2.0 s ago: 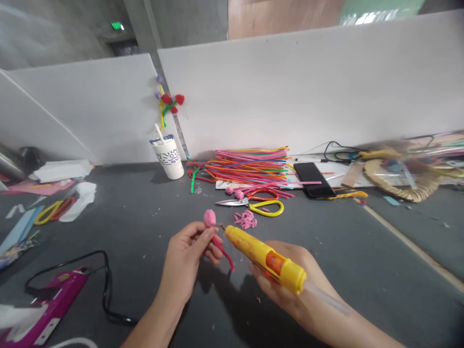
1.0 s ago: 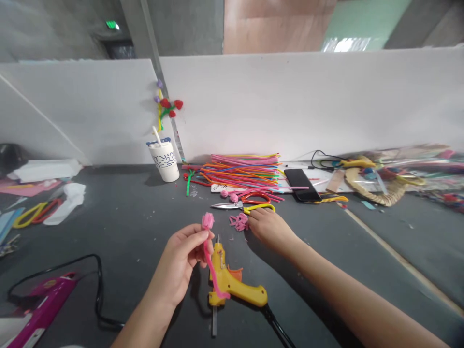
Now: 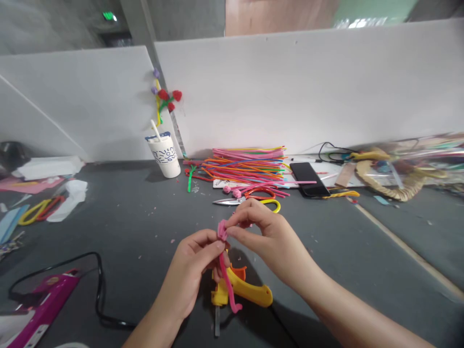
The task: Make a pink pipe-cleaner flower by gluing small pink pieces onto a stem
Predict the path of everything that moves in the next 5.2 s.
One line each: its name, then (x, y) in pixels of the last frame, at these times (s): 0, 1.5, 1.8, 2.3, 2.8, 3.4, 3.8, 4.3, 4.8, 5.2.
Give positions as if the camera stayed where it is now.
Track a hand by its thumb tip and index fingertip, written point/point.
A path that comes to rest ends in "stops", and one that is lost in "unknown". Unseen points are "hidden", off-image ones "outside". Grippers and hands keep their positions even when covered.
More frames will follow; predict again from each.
pink pipe-cleaner flower with stem: (222, 236) (223, 236) (223, 239) (228, 243) (226, 247) (222, 263) (222, 267) (222, 271) (221, 267) (220, 256)
left hand: (228, 241)/(228, 248) (227, 244)/(230, 247) (225, 244)/(228, 250) (232, 249)/(232, 242) (226, 251)/(233, 245) (217, 269)/(222, 256) (214, 275)/(220, 259) (218, 276)/(227, 261) (216, 274)/(225, 261) (219, 259)/(224, 257)
right hand: (230, 227)/(226, 233) (231, 238)/(226, 232) (240, 228)/(230, 222) (233, 239)/(223, 234) (233, 249)/(220, 240) (233, 266)/(222, 262) (237, 265)/(218, 266) (234, 267)/(216, 271) (232, 265)/(219, 266) (237, 257)/(227, 252)

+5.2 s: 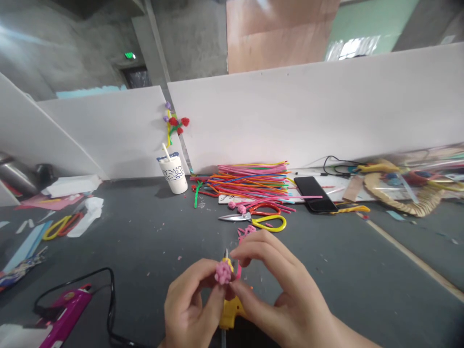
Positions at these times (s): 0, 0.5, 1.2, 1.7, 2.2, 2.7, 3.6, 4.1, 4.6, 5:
pink pipe-cleaner flower with stem: (223, 274) (229, 264) (230, 263) (212, 247) (200, 233) (213, 240) (216, 242) (216, 241) (216, 240) (204, 235)
yellow hot glue gun: (232, 308) (232, 308) (232, 308) (232, 308) (244, 277) (263, 267) (266, 267) (266, 266) (264, 266) (262, 271)
left hand: (223, 278)/(228, 275) (235, 267)/(237, 268) (239, 266)/(238, 269) (220, 251)/(220, 253) (207, 236)/(208, 241) (219, 245)/(218, 247) (222, 247)/(221, 248) (222, 246)/(220, 248) (221, 246)/(219, 247) (211, 239)/(208, 246)
right hand: (240, 276)/(230, 270) (239, 270)/(228, 266) (237, 265)/(231, 271) (251, 297)/(249, 293) (263, 283)/(254, 278) (255, 281)/(247, 265) (253, 277)/(247, 262) (253, 276)/(250, 268) (251, 274)/(247, 273) (251, 273)/(268, 291)

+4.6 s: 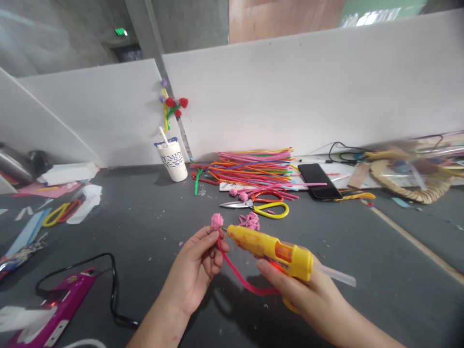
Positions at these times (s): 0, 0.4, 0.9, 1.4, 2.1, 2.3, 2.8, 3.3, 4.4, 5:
pink pipe-cleaner flower with stem: (218, 226) (206, 221) (214, 226) (218, 228) (227, 233) (229, 235) (231, 238) (228, 236) (232, 245) (235, 254)
yellow hot glue gun: (273, 252) (270, 257) (237, 282) (242, 289) stops
left hand: (224, 231)/(221, 233) (212, 224)/(209, 232) (220, 232)/(219, 240) (224, 234)/(224, 240) (231, 236)/(233, 242) (233, 238)/(236, 243) (235, 242)/(238, 248) (234, 241)/(234, 247) (233, 246)/(240, 249) (237, 263)/(244, 250)
right hand: (255, 260)/(250, 259) (255, 258)/(272, 276) (246, 282)/(248, 268) (252, 227)/(253, 220) (240, 229)/(239, 232) (240, 227)/(239, 233) (240, 227)/(236, 233) (238, 238)/(232, 231) (244, 246)/(232, 223) (240, 255)/(228, 249)

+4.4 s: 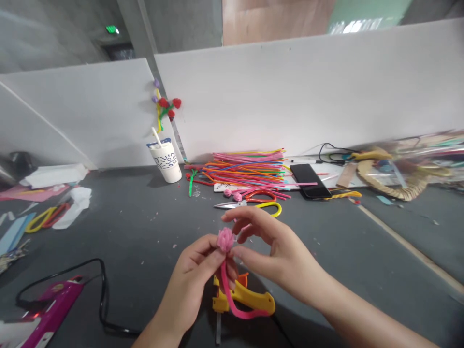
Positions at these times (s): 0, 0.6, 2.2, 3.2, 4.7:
pink pipe-cleaner flower with stem: (225, 246) (228, 255) (226, 268) (227, 255) (217, 237)
left hand: (226, 247)/(233, 249) (230, 264)/(237, 250) (224, 274)/(231, 254) (243, 265)/(244, 256) (226, 242)/(221, 243)
right hand: (237, 247)/(225, 223) (233, 256)/(220, 250) (252, 288)/(229, 296) (237, 261)/(229, 267) (246, 258)/(244, 259)

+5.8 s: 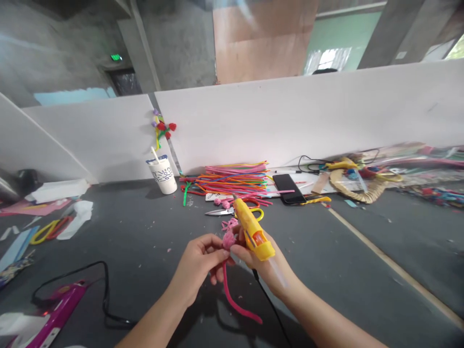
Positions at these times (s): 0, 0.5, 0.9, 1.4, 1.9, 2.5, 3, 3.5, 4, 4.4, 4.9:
pink pipe-cleaner flower with stem: (228, 245) (204, 236) (202, 234) (203, 235) (204, 234) (205, 235) (205, 235) (204, 234) (203, 234) (192, 227) (199, 231)
yellow hot glue gun: (253, 232) (251, 240) (243, 253) (252, 245) (236, 250) (237, 251) (238, 252) (237, 251) (235, 253) (212, 272) (212, 277)
left hand: (234, 249)/(228, 253) (212, 240)/(209, 243) (207, 239)/(206, 239) (210, 240)/(209, 244) (208, 239)/(207, 239) (209, 242)/(208, 239) (210, 242)/(208, 240) (209, 241)/(207, 239) (209, 237)/(206, 240) (197, 232)/(195, 238) (203, 236)/(203, 241)
right hand: (231, 248)/(233, 234) (234, 250)/(233, 245) (231, 265)/(242, 273) (240, 262)/(244, 268) (232, 260)/(246, 275) (231, 263)/(246, 276) (232, 266)/(247, 279) (230, 264)/(246, 278) (233, 267)/(250, 279) (229, 283)/(226, 278) (225, 228)/(225, 232)

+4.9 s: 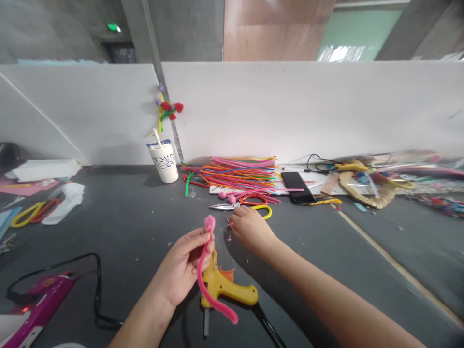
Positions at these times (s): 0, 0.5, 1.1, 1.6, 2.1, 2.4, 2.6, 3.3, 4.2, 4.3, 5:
pink pipe-cleaner flower with stem: (210, 228) (212, 229) (219, 236) (220, 236) (219, 237) (218, 237) (218, 237) (218, 238) (221, 249) stops
small pink pipe-cleaner piece: (231, 223) (226, 219) (222, 231) (222, 232) (222, 232) (221, 232) (221, 232) hidden hidden hidden hidden
left hand: (215, 234)/(213, 239) (217, 234)/(216, 239) (226, 243)/(225, 242) (225, 243)/(224, 243) (224, 243)/(226, 244) (223, 244)/(226, 245) (222, 244)/(226, 245) (224, 244)/(225, 246) (221, 257)/(221, 237) (219, 257)/(222, 239) (218, 252)/(226, 243)
right hand: (232, 224)/(232, 228) (227, 221)/(223, 220) (225, 228)/(223, 234) (228, 226)/(222, 233) (230, 236)/(223, 233) (230, 238)/(222, 233) (229, 238)/(221, 234) (231, 230)/(223, 221) (228, 249)/(212, 240) stops

